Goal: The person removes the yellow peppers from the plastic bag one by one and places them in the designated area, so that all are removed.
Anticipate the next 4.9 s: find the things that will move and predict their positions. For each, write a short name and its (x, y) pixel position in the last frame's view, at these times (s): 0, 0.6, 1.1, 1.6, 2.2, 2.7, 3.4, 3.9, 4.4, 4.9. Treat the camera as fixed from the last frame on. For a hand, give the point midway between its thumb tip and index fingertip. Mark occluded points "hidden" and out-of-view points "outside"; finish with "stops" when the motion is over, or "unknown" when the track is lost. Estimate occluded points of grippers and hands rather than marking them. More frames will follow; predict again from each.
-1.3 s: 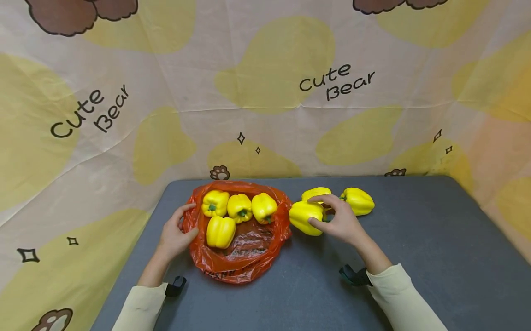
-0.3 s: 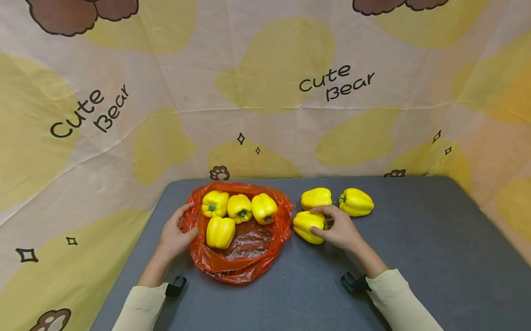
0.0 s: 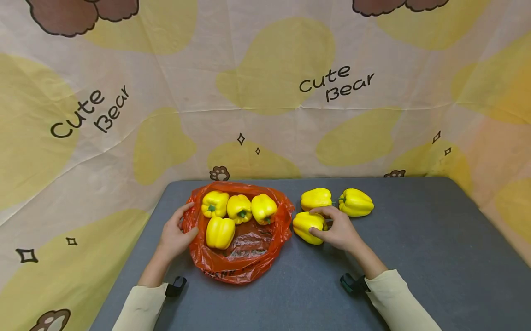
right hand: (307, 222) (304, 222) (303, 222) (305, 217) (300, 209) (282, 209) (247, 216) (230, 223) (223, 225) (220, 229)

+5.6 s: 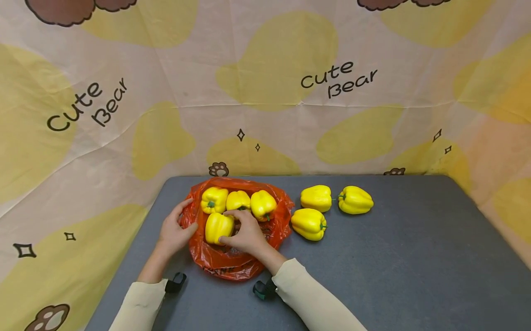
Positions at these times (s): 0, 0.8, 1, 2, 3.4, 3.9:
yellow bell pepper: (219, 229) (219, 228) (219, 228) (219, 229) (226, 232) (231, 231)
right hand: (217, 228) (218, 227) (218, 226) (218, 225) (226, 227) (230, 225)

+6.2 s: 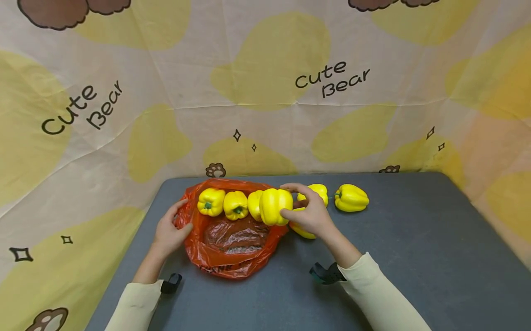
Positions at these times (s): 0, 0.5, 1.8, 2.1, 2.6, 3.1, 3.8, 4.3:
yellow bell pepper: (276, 207) (292, 202) (330, 207) (334, 210) (338, 215) (339, 219) stops
right hand: (278, 201) (295, 196) (333, 200) (338, 203) (341, 208) (342, 212) stops

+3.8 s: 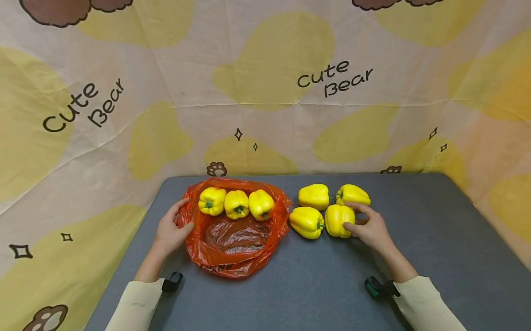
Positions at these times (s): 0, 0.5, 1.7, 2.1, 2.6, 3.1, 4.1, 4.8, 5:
right hand: (342, 214) (344, 213) (337, 195) (319, 187) (294, 184) (262, 188) (247, 201) stops

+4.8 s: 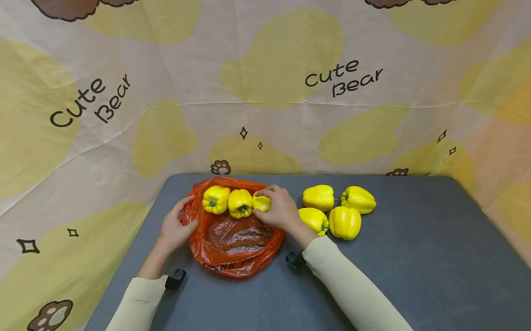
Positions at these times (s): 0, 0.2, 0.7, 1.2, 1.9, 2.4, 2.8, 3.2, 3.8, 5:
yellow bell pepper: (264, 203) (264, 203) (264, 203) (263, 203) (264, 201) (267, 201) (271, 200) (276, 197) (297, 189) (365, 187)
right hand: (251, 204) (251, 204) (252, 205) (253, 205) (253, 203) (256, 203) (261, 201) (267, 199) (289, 189) (362, 187)

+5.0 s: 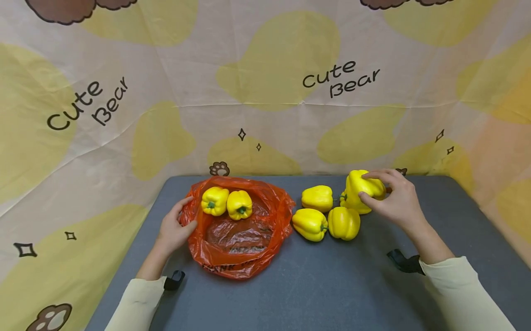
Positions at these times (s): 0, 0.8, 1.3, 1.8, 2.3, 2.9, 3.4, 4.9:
yellow bell pepper: (363, 188) (387, 188) (391, 192) (391, 198) (390, 201) stops
right hand: (360, 188) (383, 186) (386, 189) (386, 195) (385, 198) (384, 197) (381, 190) (324, 180)

